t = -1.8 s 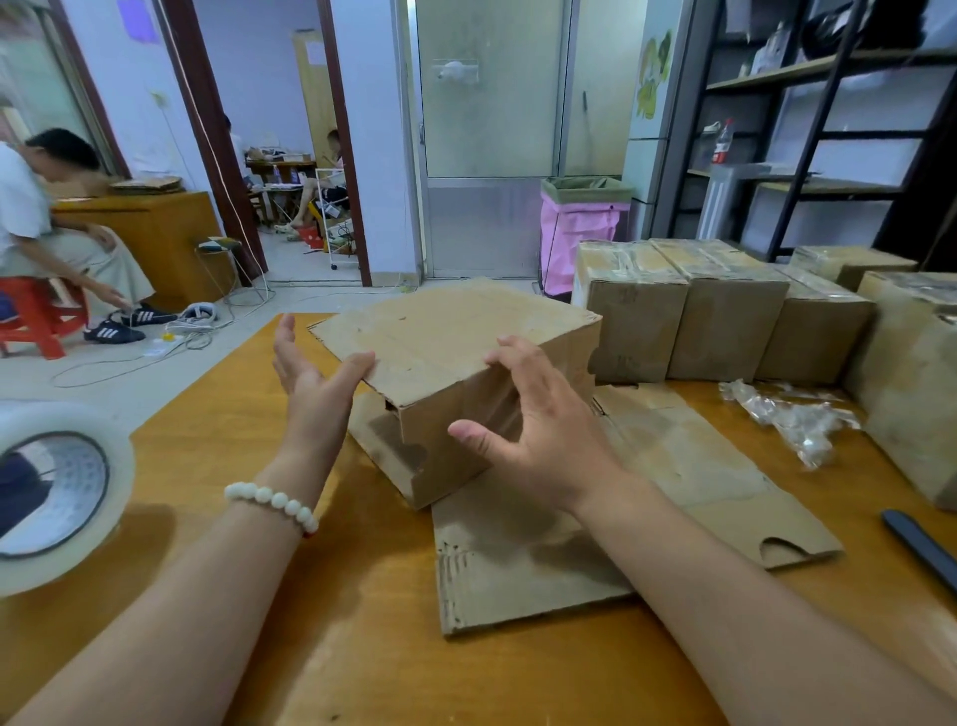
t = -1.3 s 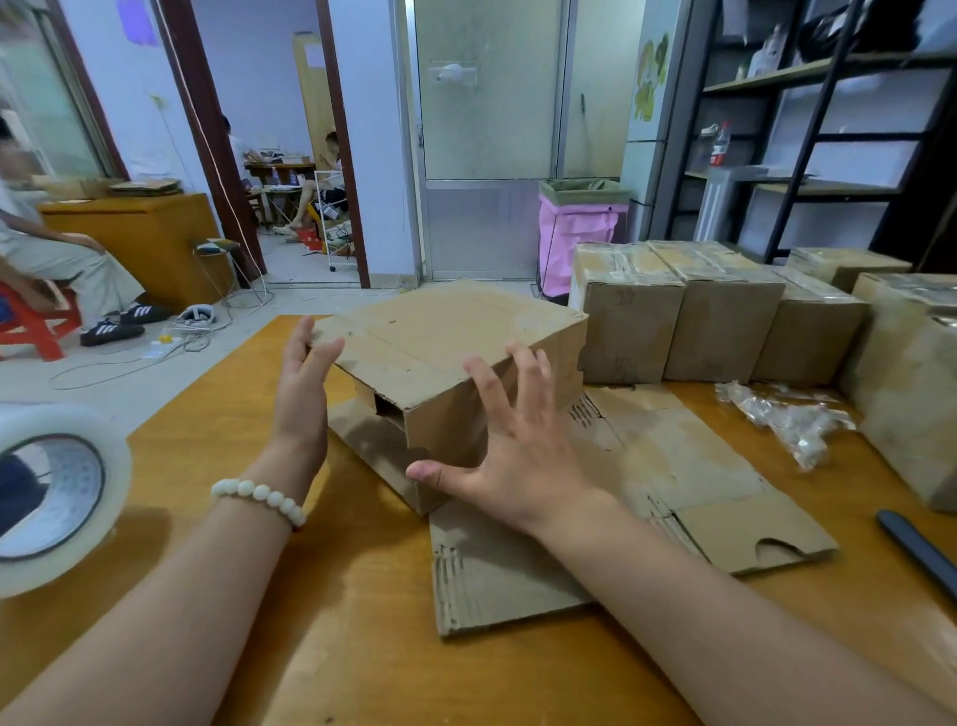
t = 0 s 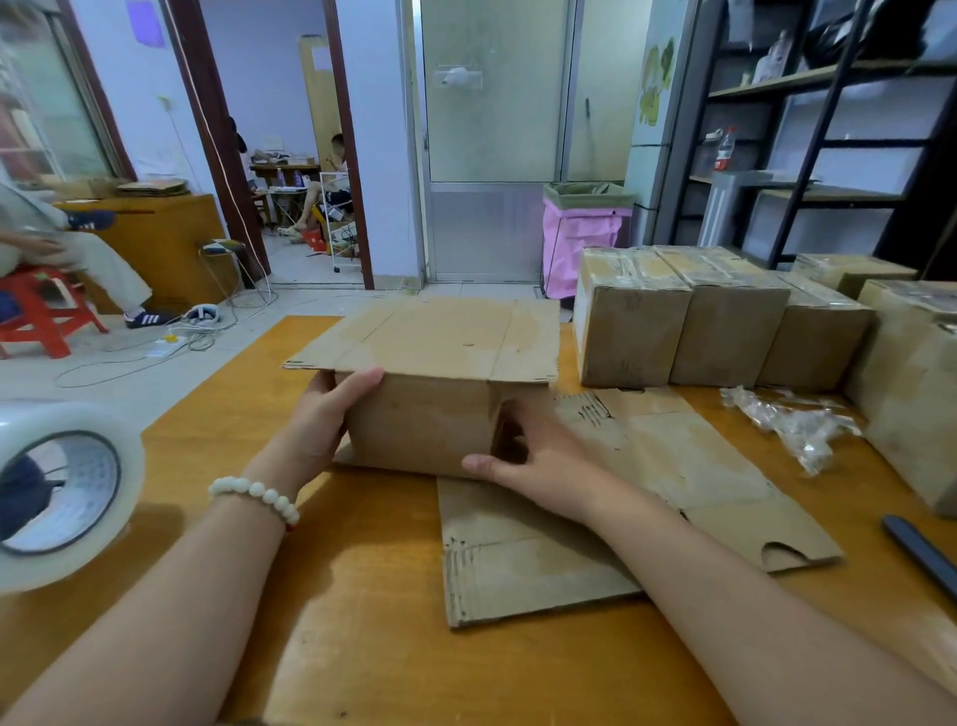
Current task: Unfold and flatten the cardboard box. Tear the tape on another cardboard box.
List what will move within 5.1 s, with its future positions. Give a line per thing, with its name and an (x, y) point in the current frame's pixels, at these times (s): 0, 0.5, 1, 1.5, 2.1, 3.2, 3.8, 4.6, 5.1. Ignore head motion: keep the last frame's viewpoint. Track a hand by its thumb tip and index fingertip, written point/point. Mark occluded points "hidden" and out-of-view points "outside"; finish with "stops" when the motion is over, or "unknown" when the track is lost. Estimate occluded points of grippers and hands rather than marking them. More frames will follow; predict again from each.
plain cardboard box with thumb notch: (434, 386) (457, 392) (471, 420) (453, 407) (554, 467) (486, 467) (447, 449) (443, 434) (433, 455)
flat cardboard sheet: (583, 527) (583, 527) (583, 527) (583, 527) (583, 527) (501, 570) (455, 535) hidden hidden
taped cardboard box with white label: (631, 316) (631, 316) (631, 316) (631, 316) (631, 316) (631, 316) (631, 316) (631, 316) (599, 296)
left hand: (382, 375)/(375, 359) (391, 359)/(382, 367) (368, 376)/(371, 399) (360, 395)/(300, 379) (409, 383)/(404, 414) (386, 405)/(367, 409) (384, 417)/(344, 390) (399, 407)/(357, 401) (398, 406)/(356, 399)
right hand: (457, 454)/(481, 401) (527, 394)/(565, 430) (563, 406)/(613, 385) (523, 412)/(598, 366) (667, 451)/(652, 383) (565, 442)/(596, 401) (502, 455)/(544, 409) (599, 324)/(637, 273) (587, 313)/(655, 289)

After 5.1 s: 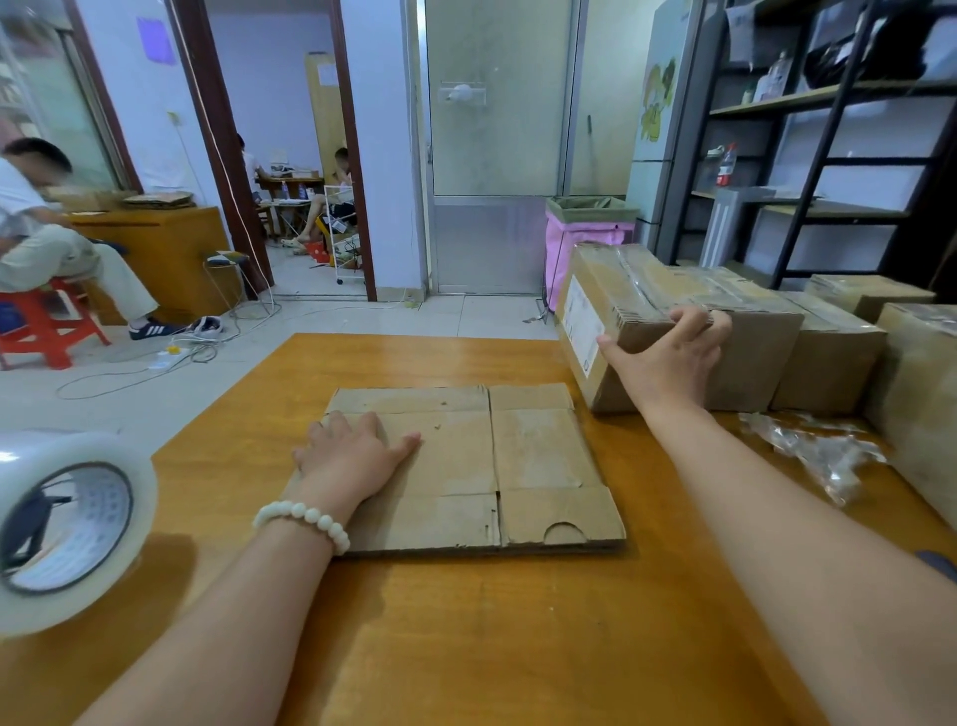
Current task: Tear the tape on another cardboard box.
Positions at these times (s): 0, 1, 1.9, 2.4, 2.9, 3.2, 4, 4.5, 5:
taped cardboard box with white label: (621, 322) (546, 358) (505, 361) (521, 367) (537, 373) (514, 303) (449, 345) stops
left hand: (413, 430)/(368, 421) (528, 483)/(472, 358) (466, 412)/(452, 372) (506, 442)/(480, 397) (498, 438)/(497, 388) (455, 393)/(467, 366) (438, 374)/(430, 368) (411, 377)/(428, 373) (393, 368)/(423, 370)
right hand: (605, 336)/(674, 313) (559, 343)/(633, 330) (598, 408)/(632, 357) (544, 419)/(551, 385) (577, 374)/(580, 367) (566, 411)/(567, 349) (525, 424)/(530, 368) (512, 425)/(524, 384) (514, 420)/(510, 374)

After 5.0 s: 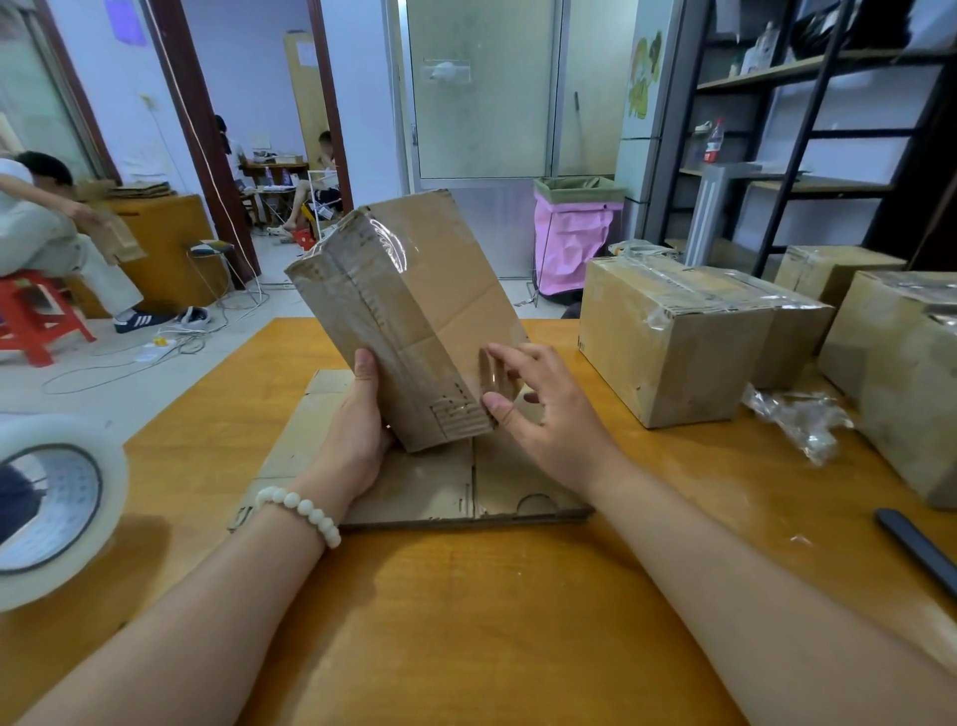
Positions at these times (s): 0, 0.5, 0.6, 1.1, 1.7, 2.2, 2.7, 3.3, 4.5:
taped cardboard box with white label: (411, 317) (405, 313) (407, 312) (398, 304) (402, 308) (408, 311) (450, 314) (427, 327) (454, 339)
strip of clear tape: hidden hidden hidden hidden (460, 396) (502, 369) (545, 368) (511, 370) (509, 380)
left hand: (363, 345)/(397, 348) (367, 332)/(328, 336) (389, 344)/(327, 337) (397, 341)/(281, 334) (413, 324)/(296, 324) (341, 336)/(404, 343) (395, 351)/(428, 340) (368, 355)/(393, 344) (371, 337)/(395, 343)
right hand: (483, 393)/(480, 348) (444, 418)/(464, 379) (443, 419)/(461, 376) (435, 415)/(458, 356) (467, 400)/(464, 409) (506, 377)/(534, 389) (550, 357)/(567, 373) (525, 378)/(546, 371) (488, 401)/(480, 404)

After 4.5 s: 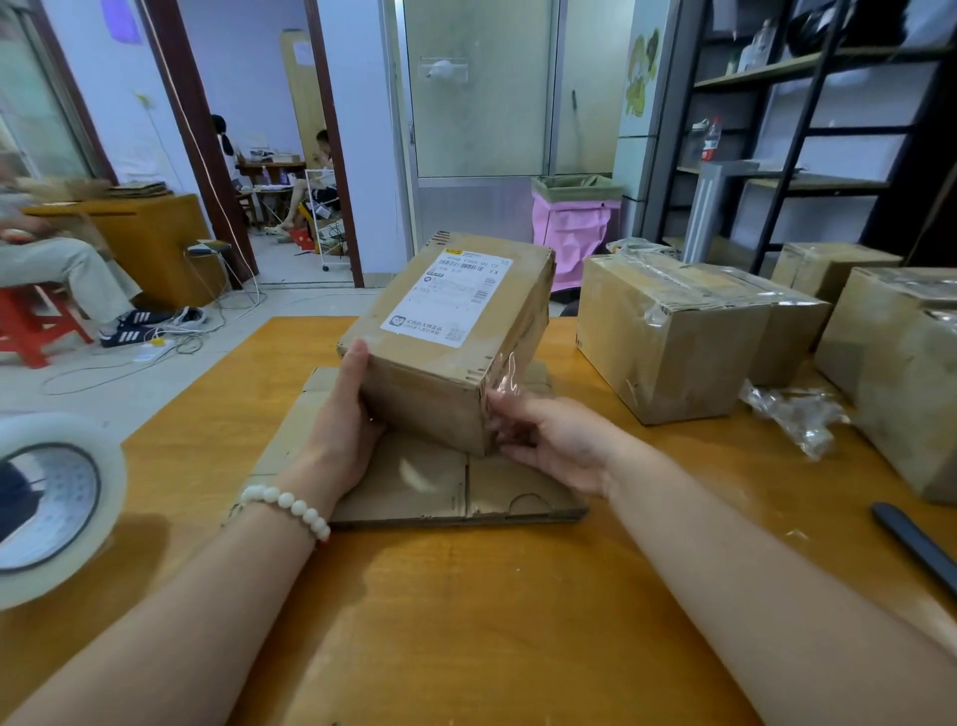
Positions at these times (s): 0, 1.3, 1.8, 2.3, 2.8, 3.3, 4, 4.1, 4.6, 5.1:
taped cardboard box with white label: (452, 337) (423, 329) (430, 330) (437, 332) (474, 357) (481, 360) (482, 358) (485, 358) (488, 363) (482, 355)
strip of clear tape: (507, 377) (504, 394) (491, 387) (490, 385) (452, 406) (454, 403) (487, 381) (485, 370) (500, 387) (503, 371)
left hand: (369, 334)/(393, 340) (359, 339)/(369, 336) (359, 342)/(378, 341) (361, 348)/(383, 348) (454, 387)/(402, 317) (447, 393)/(417, 334) (442, 390)/(414, 330) (450, 400)/(418, 331) (466, 423)/(428, 344) (466, 420)/(423, 334)
right hand: (486, 398)/(478, 401) (477, 399)/(487, 390) (493, 384)/(490, 390) (490, 389)/(493, 380) (447, 415)/(455, 415) (455, 409)/(465, 422) (497, 367)/(493, 382) (495, 369)/(484, 368) (459, 393)/(475, 369) (495, 367)/(497, 369)

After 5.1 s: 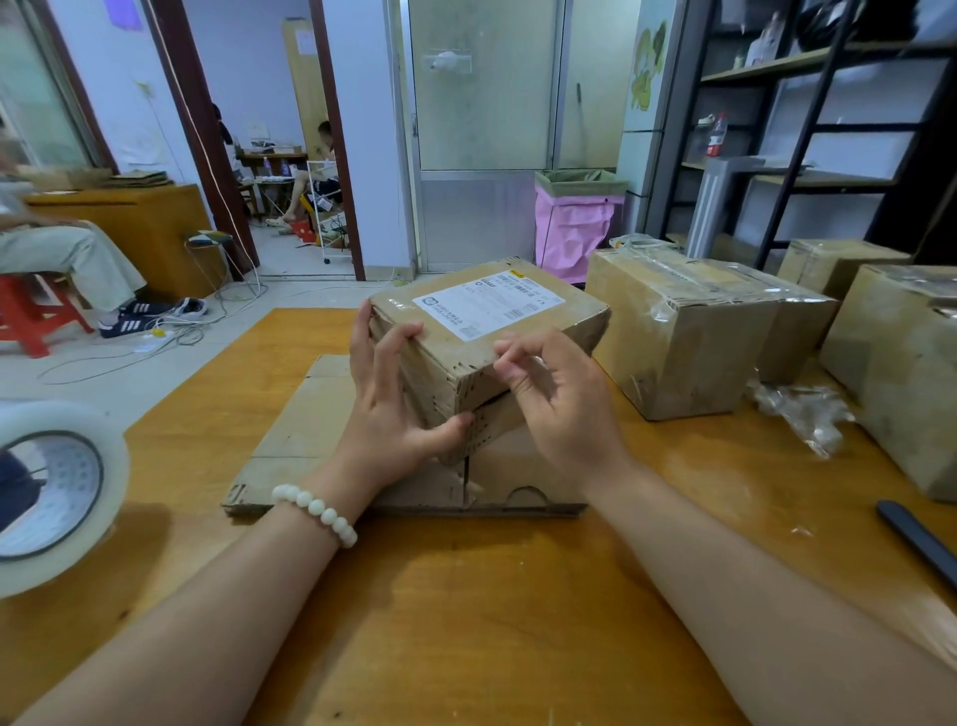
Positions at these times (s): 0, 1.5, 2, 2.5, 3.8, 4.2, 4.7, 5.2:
taped cardboard box with white label: (487, 347) (475, 352) (446, 347) (448, 347) (475, 353) (478, 354) (487, 358) (470, 357)
strip of clear tape: (508, 364) (547, 371) (528, 365) (501, 363) (524, 381) (526, 381) (565, 365) (522, 390)
left hand: (470, 412)/(428, 326) (450, 399)/(407, 332) (449, 396)/(397, 327) (453, 396)/(400, 330) (462, 407)/(420, 338) (460, 405)/(418, 337) (457, 407)/(416, 334) (404, 390)/(398, 330)
right hand: (501, 360)/(502, 362) (567, 324)/(541, 337) (600, 326)/(594, 287) (498, 378)/(503, 348) (507, 374)/(524, 367) (489, 397)/(519, 363) (553, 360)/(566, 369) (494, 396)/(516, 378)

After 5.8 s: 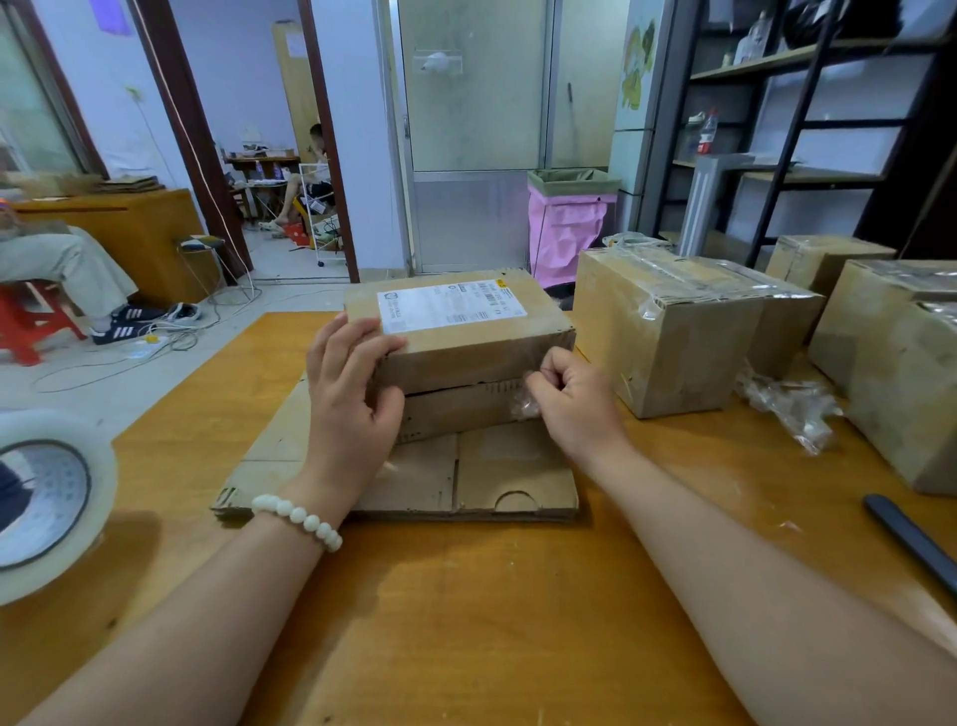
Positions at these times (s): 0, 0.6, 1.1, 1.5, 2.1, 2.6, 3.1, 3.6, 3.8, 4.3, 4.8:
taped cardboard box with white label: (456, 352) (447, 353) (447, 353) (439, 327) (446, 330) (449, 330) stops
strip of clear tape: (525, 403) (504, 401) stops
left hand: (387, 379)/(398, 339) (389, 352)/(390, 364) (378, 358)/(362, 329) (379, 385)/(333, 300) (398, 371)/(338, 323) (399, 371)/(342, 324) (399, 372)/(346, 325) (414, 378)/(349, 326) (435, 383)/(352, 327) (408, 376)/(353, 329) (417, 380)/(357, 327)
right hand: (530, 376)/(553, 394) (521, 364)/(543, 352) (537, 350)/(543, 373) (513, 366)/(541, 358) (531, 373)/(538, 376) (558, 352)/(562, 362) (532, 360)/(538, 370) (538, 379)/(545, 385) (546, 365)/(550, 372) (537, 360)/(545, 368) (550, 353)/(556, 360)

